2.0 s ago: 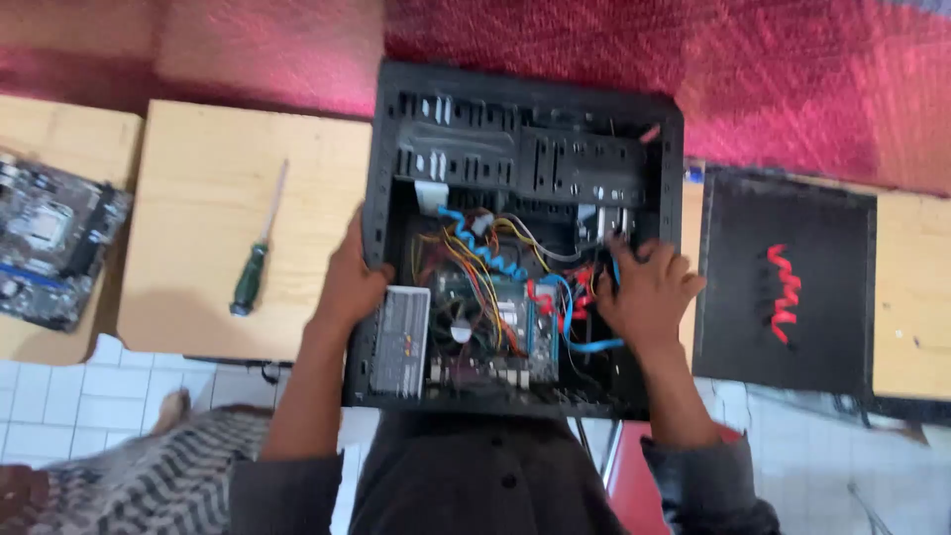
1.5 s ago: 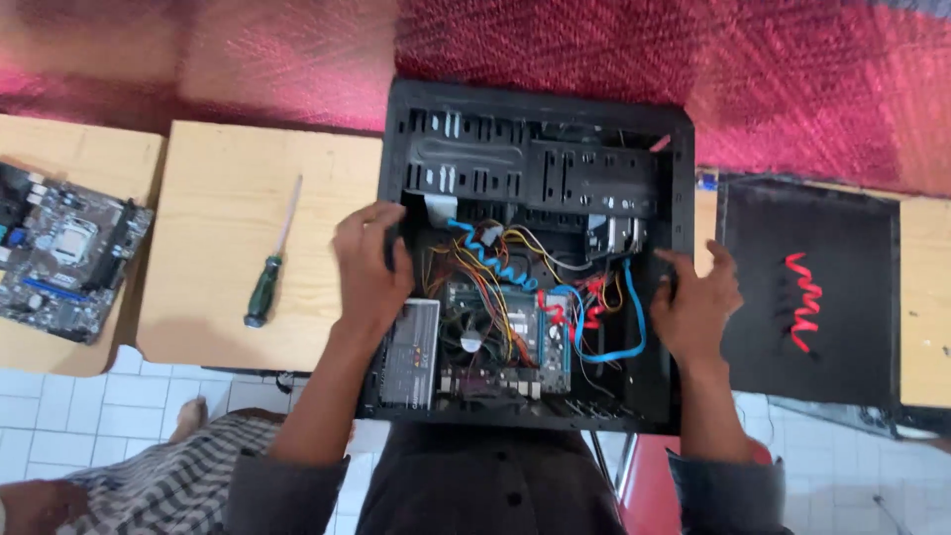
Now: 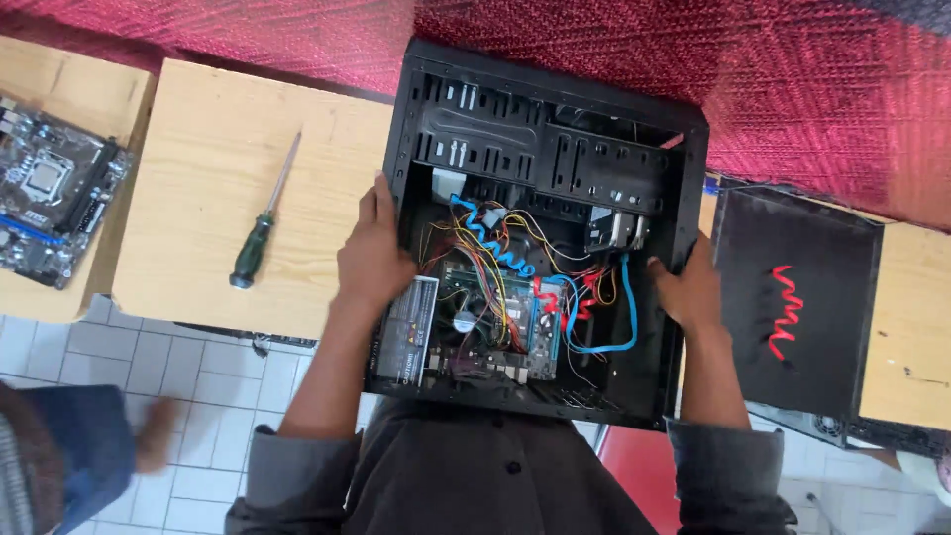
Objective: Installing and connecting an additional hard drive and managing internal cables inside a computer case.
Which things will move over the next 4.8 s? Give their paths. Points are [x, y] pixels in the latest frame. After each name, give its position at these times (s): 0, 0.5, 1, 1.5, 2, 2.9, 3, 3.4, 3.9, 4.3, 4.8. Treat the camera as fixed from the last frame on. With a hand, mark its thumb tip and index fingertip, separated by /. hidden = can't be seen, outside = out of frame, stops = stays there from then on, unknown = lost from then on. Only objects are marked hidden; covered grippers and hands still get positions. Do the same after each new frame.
coiled blue SATA cable: [490, 245] [490, 245] [490, 245] [490, 245] [490, 245] [490, 245] [490, 245] [490, 245] [490, 245] [490, 245] [477, 227]
left hand: [401, 257]/[380, 173] [388, 246]/[379, 175] [429, 293]/[379, 174] [425, 281]/[374, 171] [437, 258]/[394, 186] [412, 259]/[394, 187] [424, 261]/[390, 186] [405, 243]/[395, 188] [471, 301]/[471, 302] [481, 315]/[496, 282] [479, 297]/[500, 272]
right hand: [650, 259]/[695, 229] [669, 270]/[685, 226] [672, 269]/[682, 229] [668, 268]/[680, 234] [519, 280]/[536, 312] [511, 335]/[514, 321] [513, 332]/[516, 321] [505, 334]/[510, 321] [510, 332]/[510, 312] [532, 299]/[523, 283] [508, 267]/[490, 224]

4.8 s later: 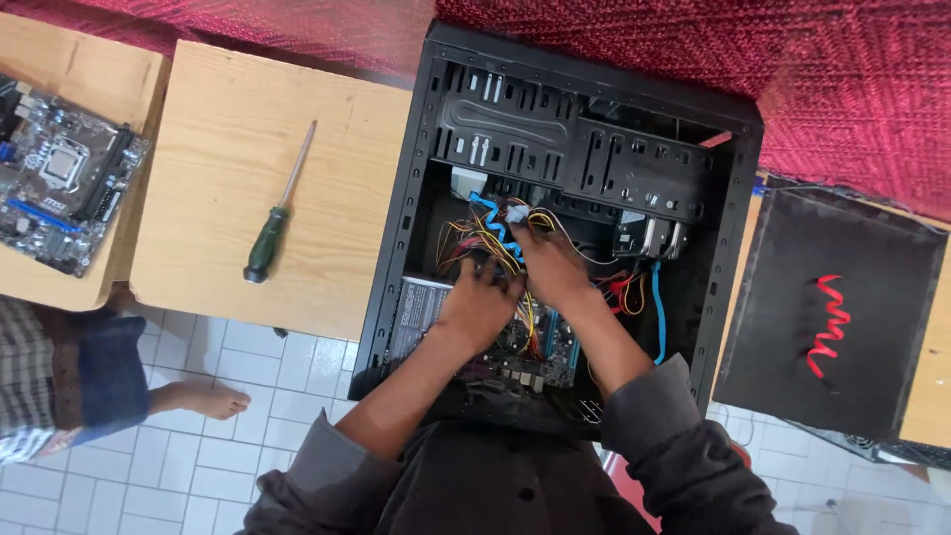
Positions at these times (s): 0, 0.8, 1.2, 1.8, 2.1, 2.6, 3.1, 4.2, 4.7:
multicolored power cable bundle: [490, 247] [503, 246] [511, 248] [517, 257] [518, 261] [517, 264] [516, 269] [511, 257] [519, 273]
coiled blue SATA cable: [498, 232] [511, 243] [503, 235] [515, 248] [514, 249] [511, 250] [501, 255] [489, 256] [502, 253]
left hand: [497, 304]/[520, 278] [497, 295]/[503, 286] [509, 290]/[523, 273] [487, 255]/[491, 223] [484, 258]/[490, 226] [481, 256]/[490, 226] [486, 258]/[487, 242] [491, 269]/[480, 277] [470, 254]/[468, 251]
right hand: [529, 272]/[512, 225] [529, 304]/[544, 264] [521, 289]/[543, 248] [526, 281]/[525, 244] [523, 278]/[521, 235] [520, 282]/[518, 241] [527, 283]/[516, 246] [522, 281]/[508, 258] [531, 277]/[523, 244]

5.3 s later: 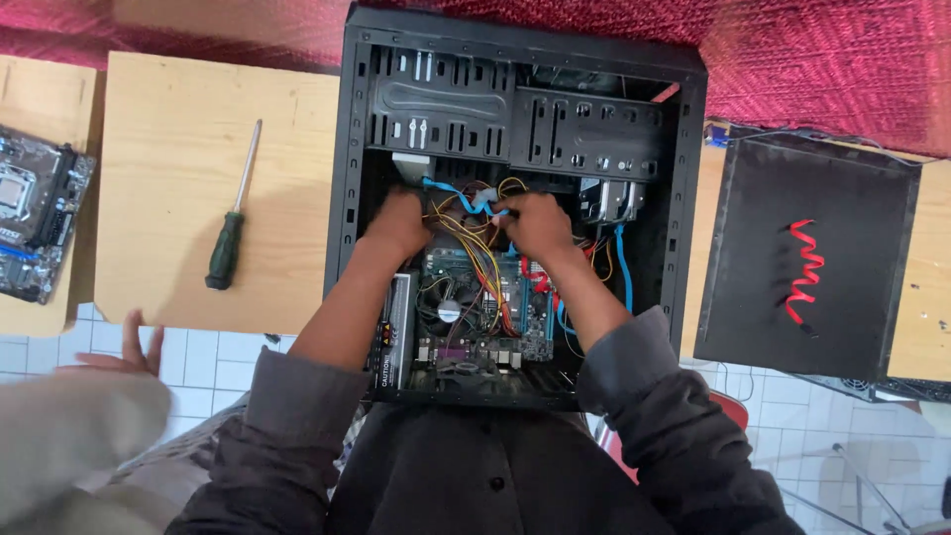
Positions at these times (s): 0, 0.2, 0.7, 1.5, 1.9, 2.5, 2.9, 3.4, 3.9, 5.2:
coiled blue SATA cable: [470, 205] [467, 210] [468, 225] stops
flat blue SATA cable: [627, 297] [627, 297] [627, 297] [627, 297] [627, 297] [627, 297] [627, 297] [627, 297] [627, 297] [592, 261]
left hand: [430, 238]/[417, 217] [448, 241]/[408, 201] [451, 237]/[413, 192] [459, 240]/[415, 185] [439, 228]/[418, 183] [437, 237]/[410, 192] [430, 235]/[412, 202] [429, 236]/[410, 186] [428, 236]/[408, 186] [548, 310]/[544, 308]
right hand: [497, 218]/[493, 212] [495, 227]/[505, 210] [460, 276]/[496, 270] [501, 317]/[515, 278] [511, 308]/[520, 275] [500, 311]/[504, 288] [500, 311]/[527, 283] [480, 290]/[489, 285] [525, 290]/[527, 285] [583, 296]/[578, 275]

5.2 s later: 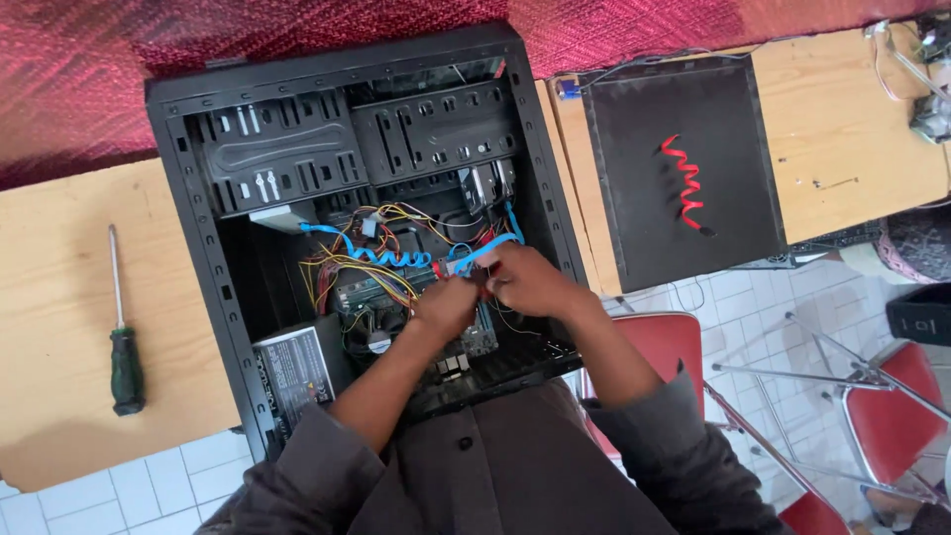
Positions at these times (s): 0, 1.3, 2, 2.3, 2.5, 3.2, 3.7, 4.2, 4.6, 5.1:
thin front-panel connector wires: [502, 309] [496, 293] [495, 296] [494, 308] [485, 308] [488, 307] [492, 309] [491, 336] [509, 320] [513, 318]
left hand: [472, 304]/[470, 303] [470, 260]/[475, 248] [493, 328]/[490, 338] [501, 338]/[501, 338] [493, 329]/[495, 330] [494, 327]/[493, 326] [461, 301]/[479, 300] [470, 327]/[475, 324] [467, 325]/[464, 310] [477, 321]/[477, 310]
right hand: [489, 282]/[480, 264] [496, 303]/[492, 290] [498, 295]/[502, 277] [494, 300]/[501, 285] [510, 318]/[512, 297] [491, 343]/[495, 332] [496, 353]/[499, 350] [506, 359]/[498, 362] [533, 345]/[527, 342] [536, 347]/[537, 343]

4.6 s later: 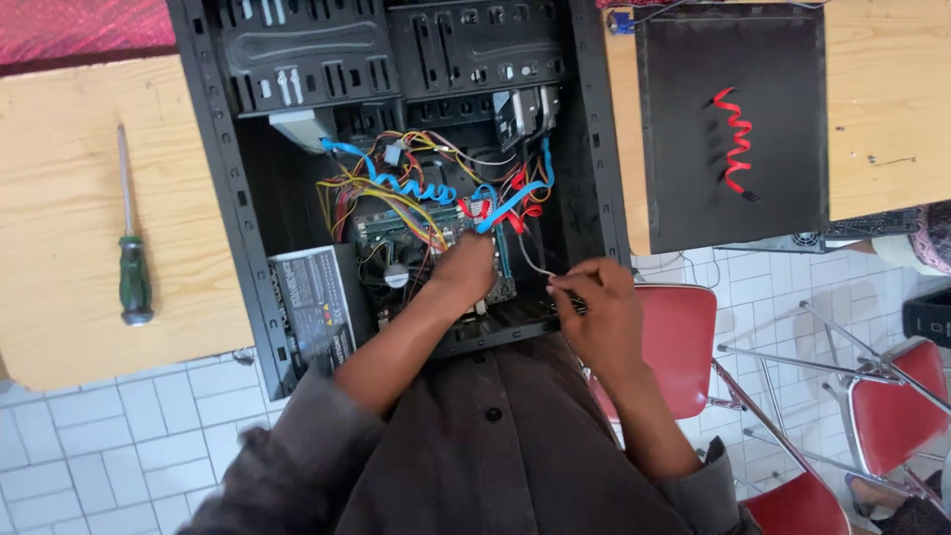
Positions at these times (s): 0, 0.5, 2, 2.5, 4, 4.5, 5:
thin front-panel connector wires: [533, 265] [539, 261] [571, 252] [583, 248] [595, 269] [596, 230] [557, 237]
left hand: [486, 268]/[484, 253] [497, 264]/[498, 254] [524, 234]/[525, 226] [514, 218]/[516, 213] [531, 234]/[545, 240] [517, 275]/[534, 276] [574, 277]/[564, 279]
right hand: [559, 289]/[554, 285] [565, 289]/[567, 284] [609, 287]/[602, 295] [639, 290]/[635, 291] [632, 313]/[629, 304] [662, 262]/[667, 255] [616, 237]/[618, 229]

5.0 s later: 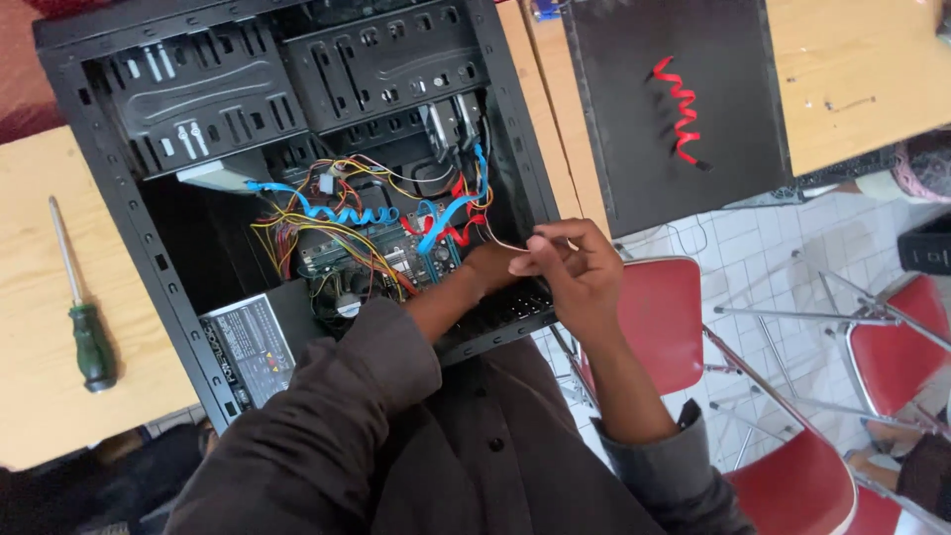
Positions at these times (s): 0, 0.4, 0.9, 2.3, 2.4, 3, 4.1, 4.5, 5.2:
flat blue SATA cable: [450, 211] [450, 211] [428, 170] [392, 169] [391, 167] [430, 207] [430, 207] [430, 207] [414, 156]
thin front-panel connector wires: [501, 242] [504, 235] [483, 252] [463, 232] [463, 232] [469, 232] [480, 250] [465, 243] [470, 238]
left hand: [535, 274]/[527, 276] [497, 307]/[500, 297] [430, 244]/[462, 207] [414, 200]/[437, 183] [414, 200]/[435, 181] [460, 310]/[473, 287] [472, 328]/[458, 299] [473, 325]/[460, 304] [437, 196]/[462, 185]
right hand: [539, 244]/[541, 235] [564, 249]/[568, 243] [495, 271]/[490, 266] [487, 255]/[485, 247] [487, 257]/[486, 251] [482, 259]/[481, 262] [498, 269]/[491, 276] [475, 269]/[482, 270] [490, 263]/[487, 267]

